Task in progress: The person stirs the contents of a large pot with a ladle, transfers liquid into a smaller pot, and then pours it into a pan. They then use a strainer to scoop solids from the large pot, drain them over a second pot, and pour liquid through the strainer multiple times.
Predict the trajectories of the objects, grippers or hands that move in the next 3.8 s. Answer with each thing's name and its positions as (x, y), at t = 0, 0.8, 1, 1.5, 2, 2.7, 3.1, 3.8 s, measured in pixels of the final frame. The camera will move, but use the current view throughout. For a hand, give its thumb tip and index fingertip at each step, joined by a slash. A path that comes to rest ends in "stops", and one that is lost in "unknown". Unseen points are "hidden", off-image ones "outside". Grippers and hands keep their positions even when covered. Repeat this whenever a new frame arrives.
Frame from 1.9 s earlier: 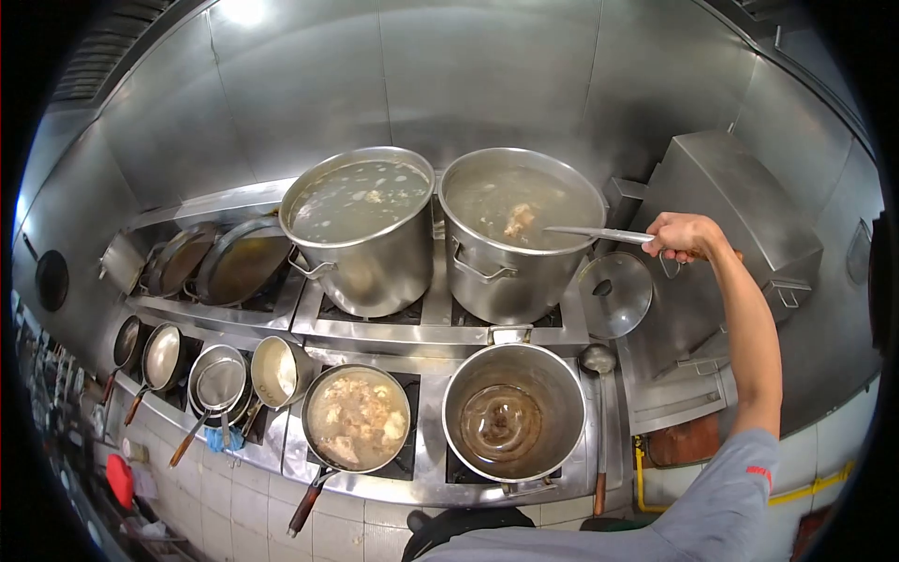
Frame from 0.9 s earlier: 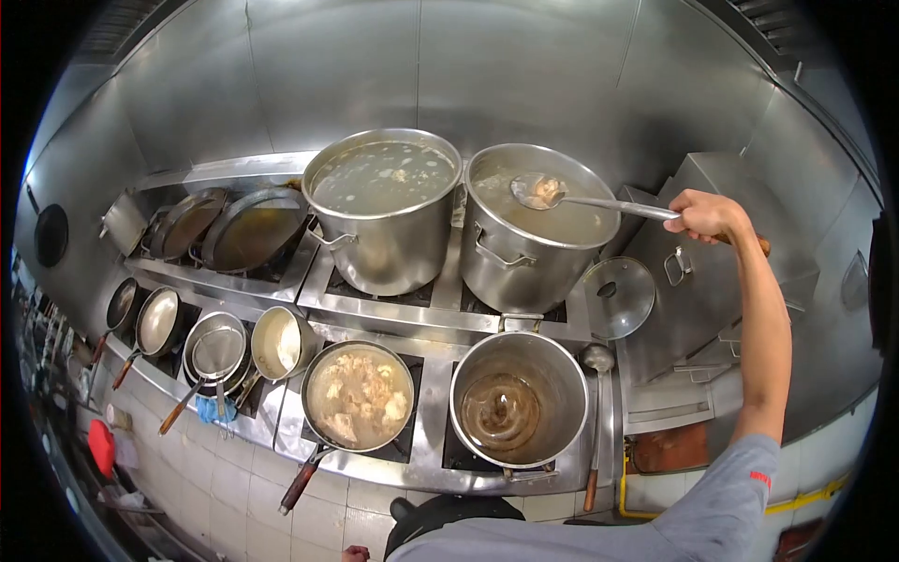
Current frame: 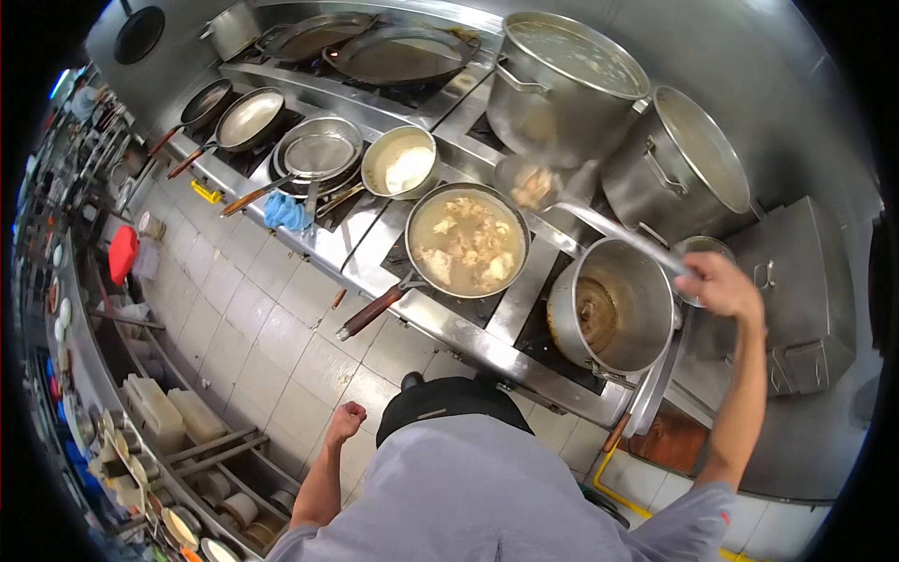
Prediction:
long steel ladle with wooden handle: (618, 235) (531, 266) (515, 266) (501, 279) (522, 261) (492, 258) (511, 289) (529, 285)
left hand: (363, 412)/(362, 412) (347, 433)/(346, 433) (346, 424)/(345, 424) (347, 431)/(345, 431) (344, 435)/(342, 435) (351, 448)/(349, 449) (346, 442)/(344, 442) (349, 432)/(347, 437)
right hand: (682, 281)/(690, 279) (563, 303)/(572, 290) (549, 304)/(557, 291) (534, 318)/(545, 306) (560, 287)/(563, 284) (530, 271)/(539, 257) (562, 317)/(570, 304) (583, 320)/(589, 308)

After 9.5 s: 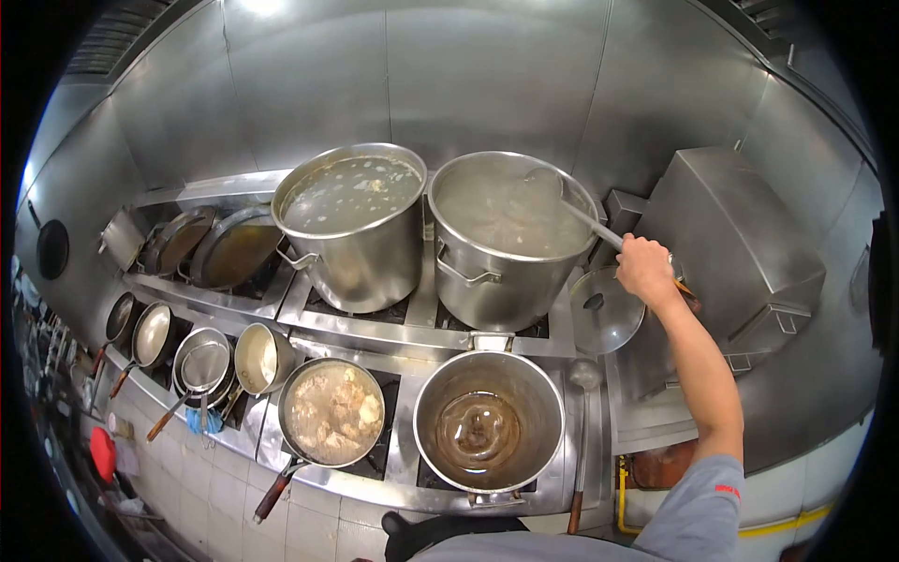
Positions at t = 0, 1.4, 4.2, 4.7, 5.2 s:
long steel ladle with wooden handle: (601, 230) (593, 255) hidden hidden (383, 326)
right hand: (625, 256)/(634, 250) (600, 310)/(600, 301) unknown

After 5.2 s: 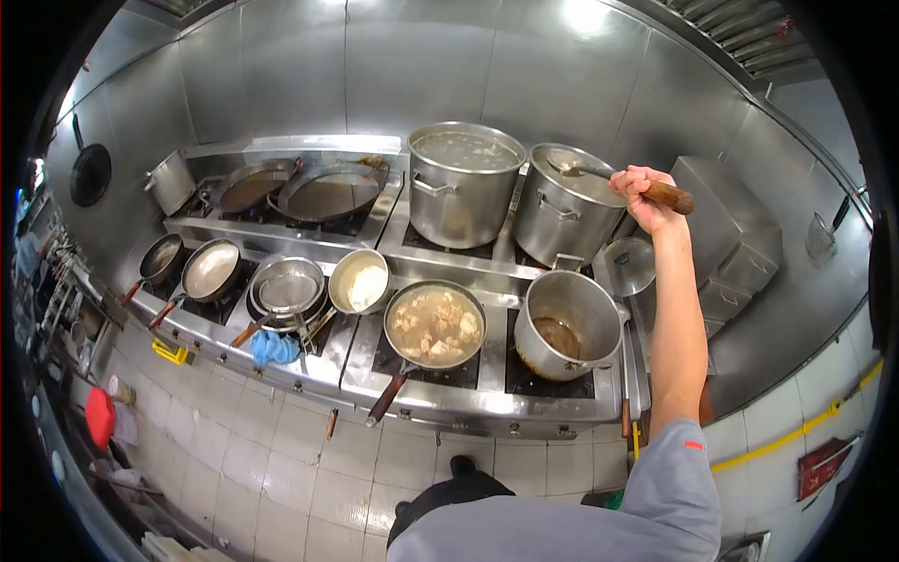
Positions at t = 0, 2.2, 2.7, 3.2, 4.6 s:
long steel ladle with wooden handle: (604, 174) hidden hidden (627, 183) (511, 343)

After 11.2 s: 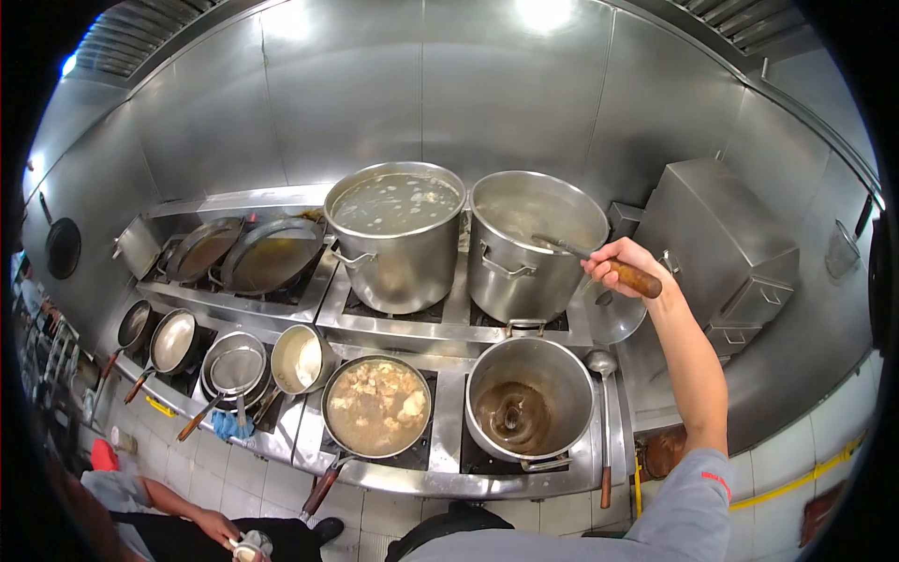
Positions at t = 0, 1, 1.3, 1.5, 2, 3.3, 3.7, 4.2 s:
long steel ladle with wooden handle: hidden (567, 255) (520, 314) (456, 402) (393, 478) (479, 324) (574, 253) (557, 254)

